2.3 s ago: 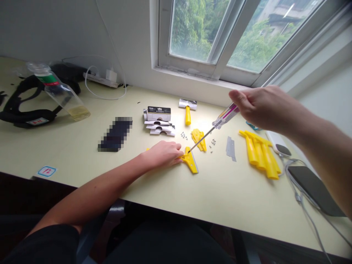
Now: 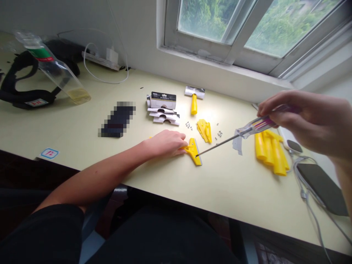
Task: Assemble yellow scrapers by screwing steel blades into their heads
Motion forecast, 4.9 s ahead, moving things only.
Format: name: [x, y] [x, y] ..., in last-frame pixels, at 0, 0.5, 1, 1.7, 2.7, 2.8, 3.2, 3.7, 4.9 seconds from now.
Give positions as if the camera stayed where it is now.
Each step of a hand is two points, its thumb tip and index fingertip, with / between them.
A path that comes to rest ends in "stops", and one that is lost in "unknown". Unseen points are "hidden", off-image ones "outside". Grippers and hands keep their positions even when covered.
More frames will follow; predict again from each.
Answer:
screwdriver with clear purple handle: [244, 133] [245, 135] [233, 136] [237, 129] [244, 132] [243, 130] [236, 124] [234, 129] [245, 133]
right hand: [267, 117]/[261, 117] [267, 121]/[268, 121] [253, 121]/[251, 111] [261, 101]/[260, 111] [272, 123]/[247, 101] [267, 98]/[248, 90] [254, 99]/[249, 107] [261, 104]/[250, 102] [264, 88]/[261, 96]

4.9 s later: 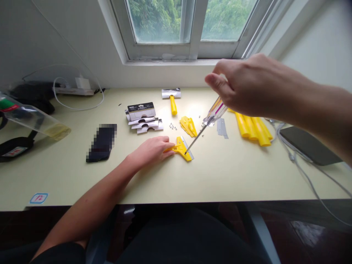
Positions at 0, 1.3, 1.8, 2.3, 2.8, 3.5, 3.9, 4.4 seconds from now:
screwdriver with clear purple handle: [208, 121] [232, 108] [274, 86] [248, 122] [209, 152] [215, 159] stops
yellow scraper body: [174, 148] [173, 147] [176, 149] [176, 149] [171, 150] [162, 147] [164, 148] [167, 148]
steel scraper blade: [188, 148] [188, 149] [189, 149] [189, 149] [189, 149] [188, 149] [214, 126] [217, 121]
small screw: [186, 153] [194, 147] hidden hidden hidden hidden hidden hidden
left hand: [175, 152]/[174, 150] [182, 150]/[184, 139] [201, 132]/[200, 133] [204, 124]/[201, 124] [165, 153]/[174, 143] [159, 151]/[166, 138] [161, 153]/[168, 141] [164, 154]/[169, 145]
right hand: [206, 80]/[214, 85] [253, 74]/[269, 62] [327, 29]/outside [231, 100]/[225, 98] [200, 150]/[193, 146] [189, 157]/[178, 141] [214, 116]/[216, 111] [192, 133]/[190, 128]

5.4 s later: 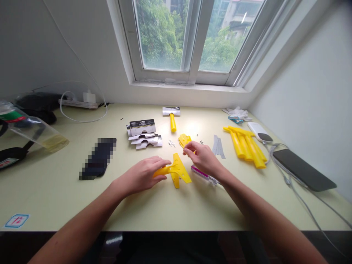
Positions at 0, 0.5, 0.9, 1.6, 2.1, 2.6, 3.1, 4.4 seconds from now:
yellow scraper body: [168, 169] [149, 149] [150, 150] [144, 147] [143, 146] [145, 146] [184, 159] hidden
yellow clamp plate: [175, 180] [175, 180] [172, 177] [180, 154] hidden hidden hidden hidden
left hand: [164, 177]/[171, 165] [151, 155]/[152, 143] [152, 156]/[153, 143] [147, 153]/[146, 140] [145, 151]/[145, 138] [149, 152]/[147, 140] [166, 172]/[176, 156] [171, 153]/[173, 145]
right hand: [187, 149]/[185, 151] [184, 166]/[182, 155] [175, 193]/[165, 168] [181, 166]/[177, 159] [160, 164]/[157, 164] [170, 143]/[171, 147] [189, 146]/[183, 151] [194, 145]/[191, 144]

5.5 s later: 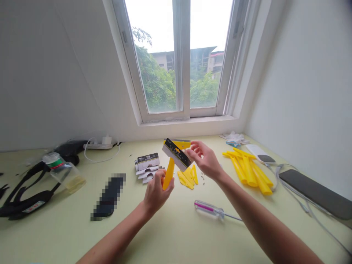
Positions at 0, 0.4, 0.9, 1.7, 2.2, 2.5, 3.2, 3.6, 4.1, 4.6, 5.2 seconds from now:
screwdriver with clear purple handle: [219, 213] [219, 213] [219, 213] [219, 213] [219, 213] [223, 215] [216, 171] [215, 173] [214, 174] [213, 175] [200, 166]
yellow scraper with blade: [171, 166] [174, 169] [174, 179] [179, 166] [167, 184] [171, 191] [183, 211] stops
black and white cardboard sleeve: [177, 154] [178, 165] [182, 184] [142, 156] [146, 158] stops
right hand: [188, 151]/[188, 147] [179, 153]/[183, 156] [176, 159]/[180, 162] [185, 145]/[187, 148] [192, 171]/[192, 167] [207, 215]/[208, 210] [212, 161]/[217, 155] [210, 163]/[216, 157] [210, 164]/[216, 160] [210, 164]/[217, 164] [194, 149]/[203, 150]

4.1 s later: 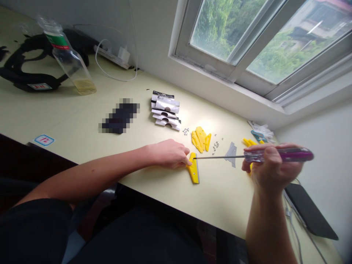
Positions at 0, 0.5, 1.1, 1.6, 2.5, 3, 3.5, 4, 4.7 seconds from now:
screwdriver with clear purple handle: [250, 156] [250, 157] [240, 141] [242, 139] [244, 135] [248, 134] [247, 137] [246, 139] [265, 137]
small screw: [195, 158] [194, 158] [194, 157] [196, 158] [199, 158] [199, 158] [198, 158] [198, 158] [207, 152]
right hand: [265, 147]/[279, 147] [266, 147]/[278, 152] [264, 119]/[264, 127] unknown

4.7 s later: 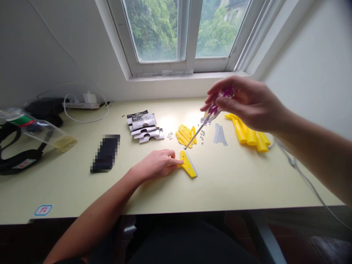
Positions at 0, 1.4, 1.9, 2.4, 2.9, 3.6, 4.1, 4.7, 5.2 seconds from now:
screwdriver with clear purple handle: [207, 118] [238, 110] [262, 106] [265, 121] [223, 142] [222, 140] [205, 143] [205, 140] [200, 135]
small screw: [185, 148] [203, 134] hidden hidden hidden hidden hidden hidden hidden
left hand: [177, 167]/[184, 165] [206, 138]/[204, 136] [206, 136]/[206, 138] [200, 138]/[201, 140] [178, 166]/[188, 163] [176, 166]/[185, 163] [176, 166]/[185, 163] [176, 165]/[184, 162] [175, 164]/[183, 160]
right hand: [215, 103]/[212, 97] [252, 96]/[250, 92] [282, 91]/[285, 82] [285, 104]/[289, 93] [245, 123]/[245, 114] [234, 123]/[234, 108] [211, 126]/[209, 111] [224, 97]/[222, 106] [218, 124]/[203, 115]

